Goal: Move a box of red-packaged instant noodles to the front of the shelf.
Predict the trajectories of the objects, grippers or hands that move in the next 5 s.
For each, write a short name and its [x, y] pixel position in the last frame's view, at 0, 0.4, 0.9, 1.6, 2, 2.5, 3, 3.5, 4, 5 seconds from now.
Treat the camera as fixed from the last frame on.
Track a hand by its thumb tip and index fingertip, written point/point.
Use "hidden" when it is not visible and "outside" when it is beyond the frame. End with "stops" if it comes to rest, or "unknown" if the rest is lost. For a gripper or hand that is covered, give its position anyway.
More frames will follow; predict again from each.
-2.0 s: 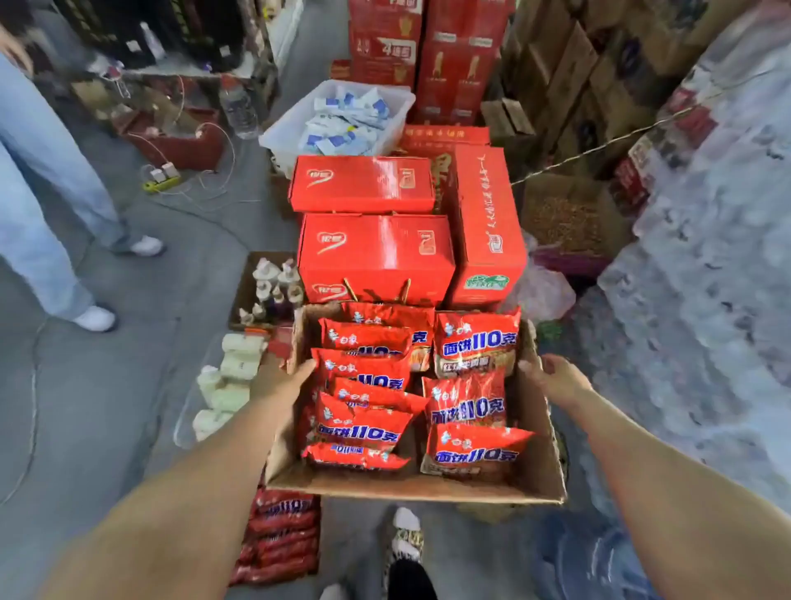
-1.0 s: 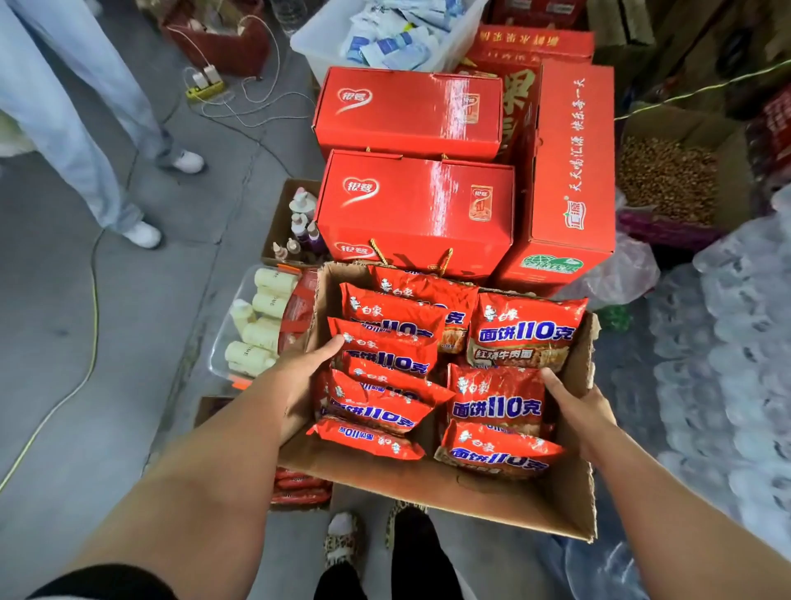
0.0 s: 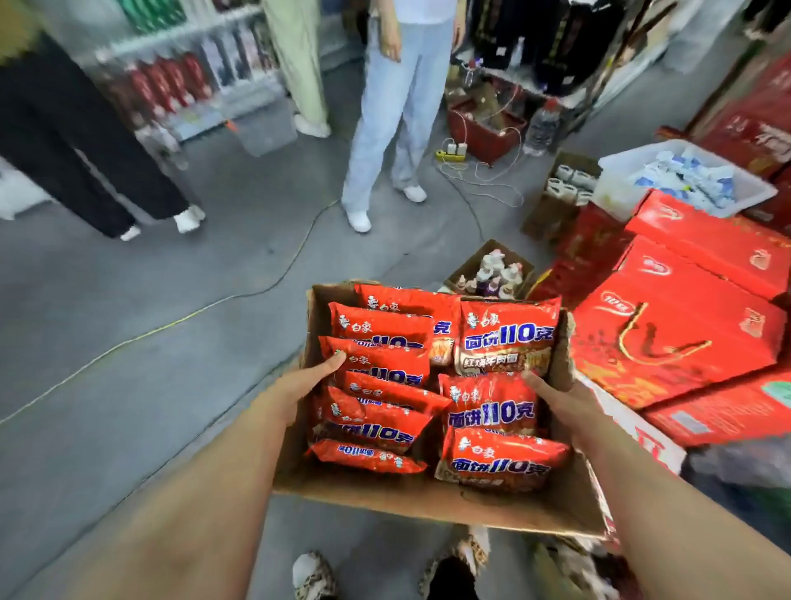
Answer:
cardboard box of red noodle packets: [439, 406] [198, 406] outside outside outside outside outside outside outside outside
left hand: [358, 353]/[335, 357] [26, 390]/[40, 398] outside outside outside outside outside outside outside outside
right hand: [522, 382]/[539, 382] [260, 339]/[301, 345] outside/[52, 311] outside outside outside outside outside outside outside

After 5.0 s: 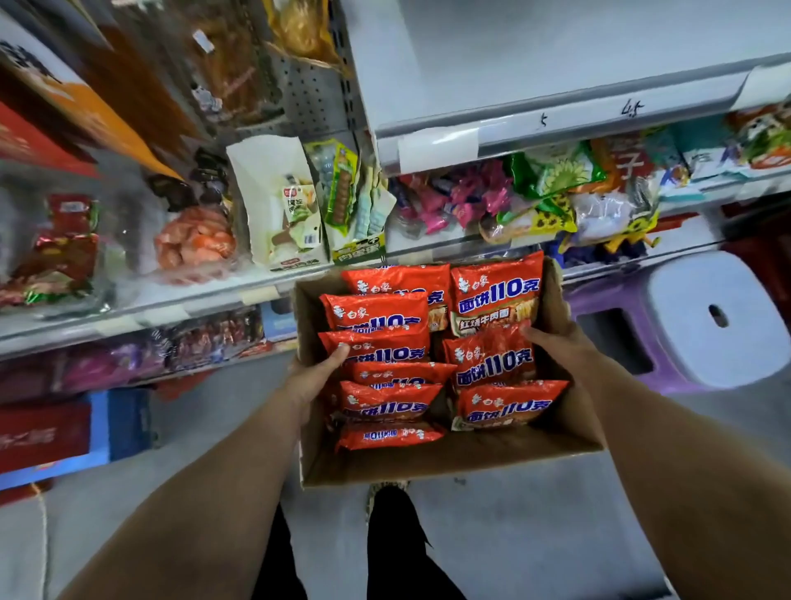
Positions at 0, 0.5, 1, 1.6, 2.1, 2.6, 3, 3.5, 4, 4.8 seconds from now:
cardboard box of red noodle packets: [439, 374] [393, 380] [393, 380] hidden hidden hidden hidden hidden hidden hidden
left hand: [358, 339]/[324, 343] [309, 327]/[276, 334] outside unknown
right hand: [513, 330]/[540, 322] [463, 321]/[480, 325] [34, 272]/[77, 224] unknown

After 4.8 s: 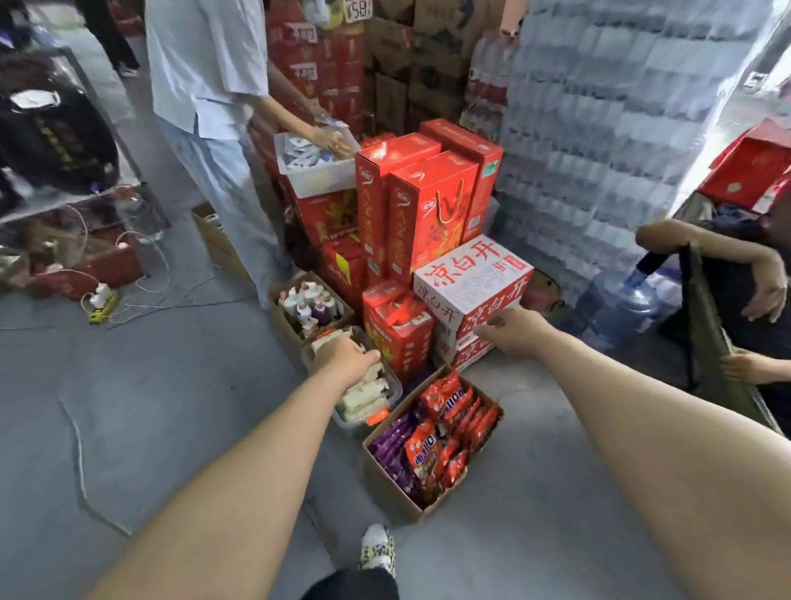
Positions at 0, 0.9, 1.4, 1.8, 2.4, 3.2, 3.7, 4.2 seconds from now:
cardboard box of red and purple noodle packets: [433, 442] [433, 442] [433, 442] [436, 438] [436, 452] [447, 463] [411, 482] [316, 595]
left hand: [379, 349]/[365, 366] [400, 353]/[384, 369] [402, 405]/[406, 424] [406, 436]/[404, 457] [399, 448]/[393, 473] [408, 470]/[404, 500] [400, 538]/[401, 572] outside
right hand: [471, 326]/[486, 324] [470, 313]/[475, 321] [467, 350]/[475, 356] [463, 372]/[474, 381] [452, 382]/[461, 389] [441, 399]/[452, 403] [390, 409]/[402, 402] [257, 539]/[288, 501]

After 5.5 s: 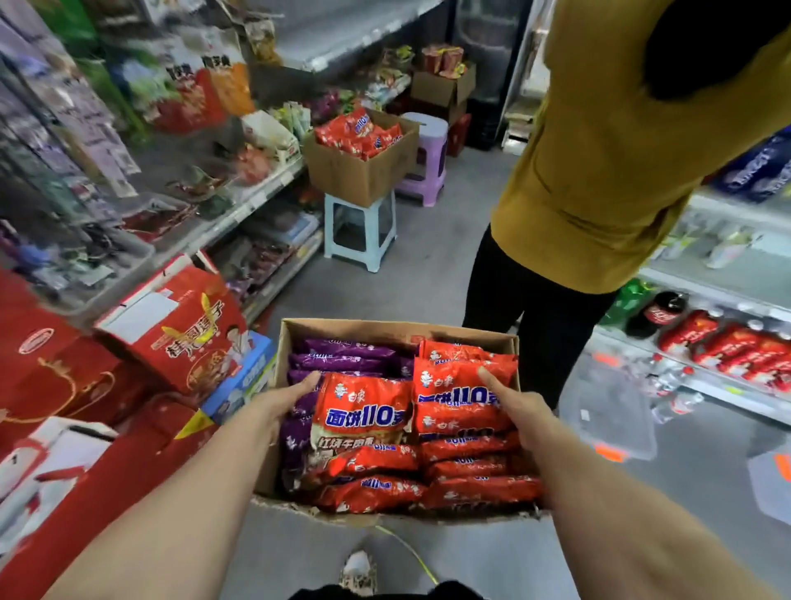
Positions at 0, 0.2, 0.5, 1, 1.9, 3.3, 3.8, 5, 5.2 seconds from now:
cardboard box of red and purple noodle packets: [398, 423] [379, 361] [363, 288] [389, 191] [450, 141] [449, 98] [425, 100] [411, 115] [411, 115]
left hand: [330, 370]/[308, 384] [308, 291]/[291, 314] [306, 218]/[291, 241] [339, 122]/[329, 142] [424, 79]/[405, 102] [433, 54]/[426, 72] [418, 64]/[413, 81] [399, 49]/[392, 63] [394, 31]/[382, 39]
right hand: [477, 369]/[495, 398] [437, 295]/[459, 330] [409, 220]/[426, 254] [422, 128]/[436, 165] [482, 77]/[498, 100] [463, 43]/[474, 64] [431, 47]/[440, 64] [414, 48]/[416, 56] [404, 30]/[402, 36]

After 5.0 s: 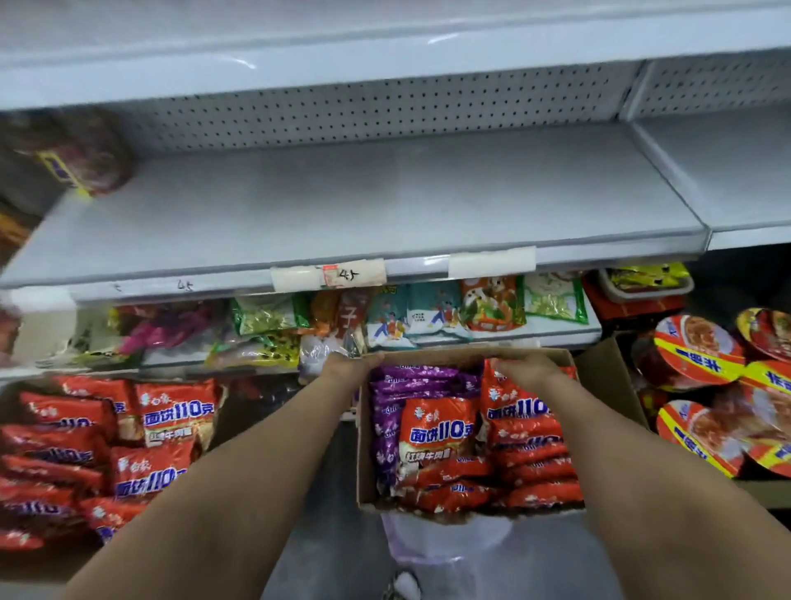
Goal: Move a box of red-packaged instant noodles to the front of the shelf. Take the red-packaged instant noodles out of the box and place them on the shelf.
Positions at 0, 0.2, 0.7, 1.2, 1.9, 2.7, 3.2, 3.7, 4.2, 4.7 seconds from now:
red instant noodle packet: [117, 517] [117, 517] [117, 517] [117, 517] [117, 517] [117, 517] [115, 520] [110, 499] outside outside
red instant noodle packet: [37, 501] [37, 501] [37, 501] [37, 501] [37, 501] [37, 501] [37, 505] [33, 489] outside outside
left hand: [385, 351]/[351, 360] [332, 322]/[301, 313] [86, 249]/[61, 200] outside outside [23, 499]/[40, 473] [30, 508]/[47, 470] [17, 493]/[28, 471] outside outside
right hand: [489, 360]/[509, 367] [419, 323]/[437, 322] [160, 239]/[181, 180] outside outside/[24, 300] [100, 523]/[144, 497] [122, 522]/[158, 491] [117, 497]/[156, 470] outside/[32, 324] outside

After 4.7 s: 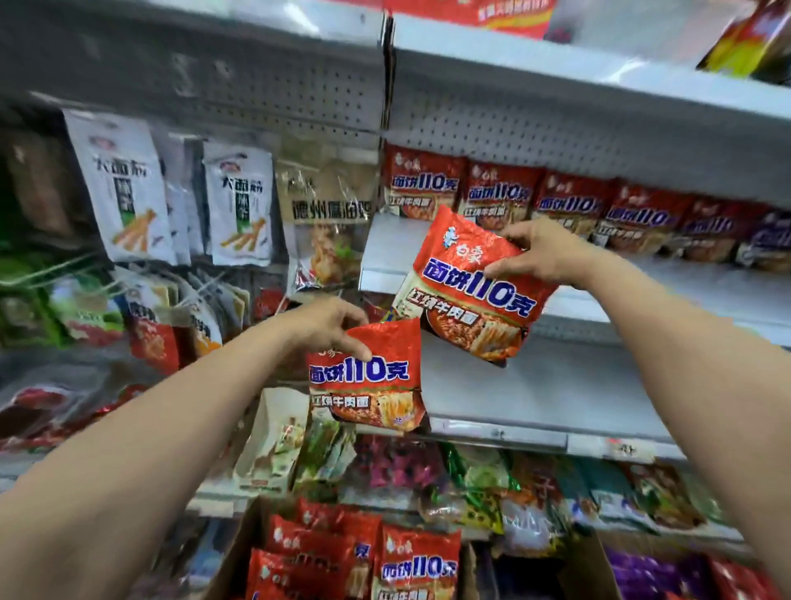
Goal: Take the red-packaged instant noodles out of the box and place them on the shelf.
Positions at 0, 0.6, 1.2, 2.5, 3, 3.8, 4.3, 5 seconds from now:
red instant noodle packet: [476, 287] [443, 187] [437, 184] hidden hidden hidden hidden hidden
red instant noodle packet: [366, 375] [399, 241] [410, 213] [433, 193] [429, 198] [429, 198] hidden hidden
left hand: [373, 365]/[366, 350] [413, 207]/[403, 198] [433, 180]/[418, 174] [445, 171]/[428, 147] [398, 256]/[373, 214] [335, 479]/[317, 446] outside outside
right hand: [483, 276]/[489, 260] [443, 177]/[450, 161] [427, 177]/[433, 164] [488, 167]/[498, 141] [465, 266]/[476, 221] [416, 478]/[418, 434] outside/[396, 582] outside

